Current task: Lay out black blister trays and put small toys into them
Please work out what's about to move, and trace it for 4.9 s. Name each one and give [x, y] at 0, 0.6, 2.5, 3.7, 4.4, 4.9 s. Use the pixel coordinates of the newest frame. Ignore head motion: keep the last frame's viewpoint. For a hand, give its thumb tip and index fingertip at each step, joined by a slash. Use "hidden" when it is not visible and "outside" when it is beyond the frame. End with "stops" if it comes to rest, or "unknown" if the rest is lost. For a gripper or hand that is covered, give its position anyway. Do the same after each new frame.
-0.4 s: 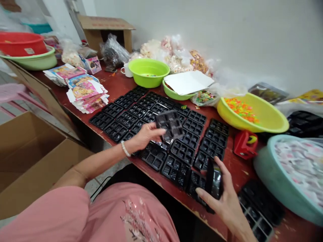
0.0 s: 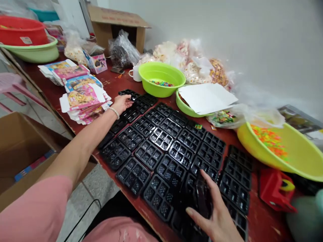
stack of black blister trays: [203, 198] [170, 140] [154, 106] [119, 95] [111, 100] [120, 102]
black blister tray: [128, 96] [131, 87] stops
black blister tray: hidden hidden [121, 91] [110, 88] stops
left hand: [133, 95]/[128, 96] [139, 103]/[137, 103] [126, 97]/[125, 96] [125, 99]/[119, 108] [110, 108]/[109, 110] [117, 106]/[117, 110]
right hand: [188, 199]/[202, 170] [160, 150]/[170, 124] [144, 109]/[154, 96] unknown

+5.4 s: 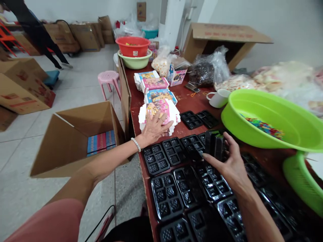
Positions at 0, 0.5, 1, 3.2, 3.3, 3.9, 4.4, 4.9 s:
stack of black blister trays: [215, 147] [211, 141] [182, 122] hidden hidden hidden hidden hidden
stack of flat pink printed cartons: [159, 114] [157, 113] [154, 106] hidden hidden hidden hidden hidden
left hand: [160, 133]/[172, 122] [158, 132]/[169, 118] [155, 124]/[165, 108] unknown
right hand: [201, 152]/[223, 132] [198, 150]/[218, 128] [176, 131]/[186, 112] unknown

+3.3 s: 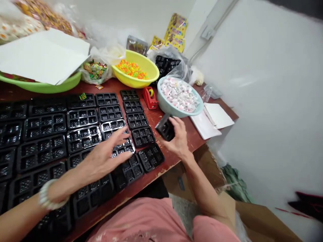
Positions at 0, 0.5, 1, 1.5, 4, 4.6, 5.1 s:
stack of black blister trays: [166, 128] [175, 91] [192, 93] stops
handful of small colorful toy rings: hidden hidden hidden hidden [136, 70] [150, 116] [146, 115]
left hand: [126, 151]/[127, 128] [159, 121]/[155, 116] [169, 127]/[169, 128] [169, 131]/[167, 132] [140, 58]/[137, 59] [155, 104]/[156, 103] [149, 106]/[153, 101]
right hand: [157, 137]/[167, 117] [171, 102]/[178, 85] [187, 129]/[186, 124] [179, 138]/[178, 134] [189, 102]/[191, 98] [157, 106]/[153, 106] [159, 118]/[162, 115]

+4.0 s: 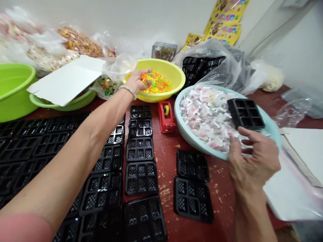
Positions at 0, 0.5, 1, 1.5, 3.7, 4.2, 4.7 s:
handful of small colorful toy rings: [146, 82] [146, 150] [140, 148] [138, 172] [131, 191] [102, 196] [81, 207]
green toy ring: hidden hidden [163, 160] hidden [193, 156] stops
lime green toy ring: hidden hidden hidden hidden hidden [203, 198] [146, 208]
left hand: [150, 66]/[147, 69] [152, 135]/[153, 135] [146, 136]/[152, 130] [147, 157]/[150, 156] [142, 177]/[146, 176] [115, 176]/[118, 178] [97, 183]/[99, 180]
right hand: [228, 137]/[234, 127] [162, 135]/[154, 135] [163, 154]/[168, 151] [200, 159]/[197, 151] unknown

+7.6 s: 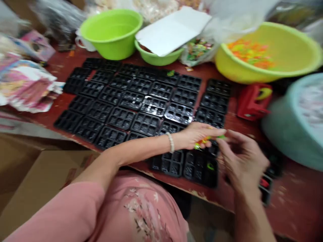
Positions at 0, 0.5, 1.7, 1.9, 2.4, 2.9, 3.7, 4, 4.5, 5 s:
handful of small colorful toy rings: [203, 142] [201, 142] [205, 129] [207, 130] [211, 121] [205, 131] [198, 124] [197, 120] [191, 113] [195, 116]
green toy ring: [221, 137] hidden [221, 125] [223, 124] [221, 125] [230, 126] [222, 122] [220, 120] stops
yellow toy ring: hidden hidden hidden hidden hidden [222, 126] [214, 118] [232, 108] [228, 101] [224, 102]
left hand: [233, 133]/[222, 136] [226, 137]/[220, 139] [223, 122]/[222, 123] [225, 122]/[223, 123] [220, 119]/[220, 122] [223, 126]/[225, 126] [214, 117]/[214, 117] [211, 108]/[213, 112] [202, 108]/[207, 103] [205, 112]/[213, 111]
right hand: [218, 139]/[226, 131] [216, 138]/[217, 136] [217, 125]/[221, 121] [221, 126]/[225, 124] [219, 126]/[219, 120] [228, 129]/[224, 120] [215, 120]/[214, 112] [227, 108]/[228, 102] [228, 103]/[225, 97] [205, 110]/[199, 108]

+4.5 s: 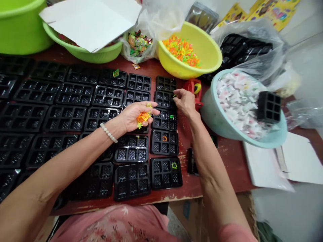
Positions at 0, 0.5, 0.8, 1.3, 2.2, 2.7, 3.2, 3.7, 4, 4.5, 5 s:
handful of small colorful toy rings: [144, 118] [148, 121] [149, 109] [140, 99] [128, 99] [131, 107] [126, 108] [127, 115] [116, 116] [128, 124] [124, 132]
yellow-green toy ring: hidden hidden hidden hidden hidden hidden hidden [139, 105] [145, 112] hidden hidden
left hand: [153, 111]/[157, 104] [156, 115]/[163, 112] [155, 102]/[160, 98] [143, 90]/[150, 88] [131, 92]/[138, 89] [135, 101]/[143, 97] [129, 101]/[137, 98] [131, 107]/[139, 103] [122, 106]/[127, 102] [130, 110]/[139, 111] [136, 123]/[138, 123]
right hand: [175, 98]/[172, 92] [155, 114]/[150, 111] [176, 81]/[175, 81] [143, 107]/[141, 100] [148, 77]/[145, 76] [147, 95]/[142, 94] [144, 94]/[141, 93] [141, 107]/[138, 102] [147, 115]/[144, 110] [134, 114]/[130, 115] [138, 120]/[137, 122]

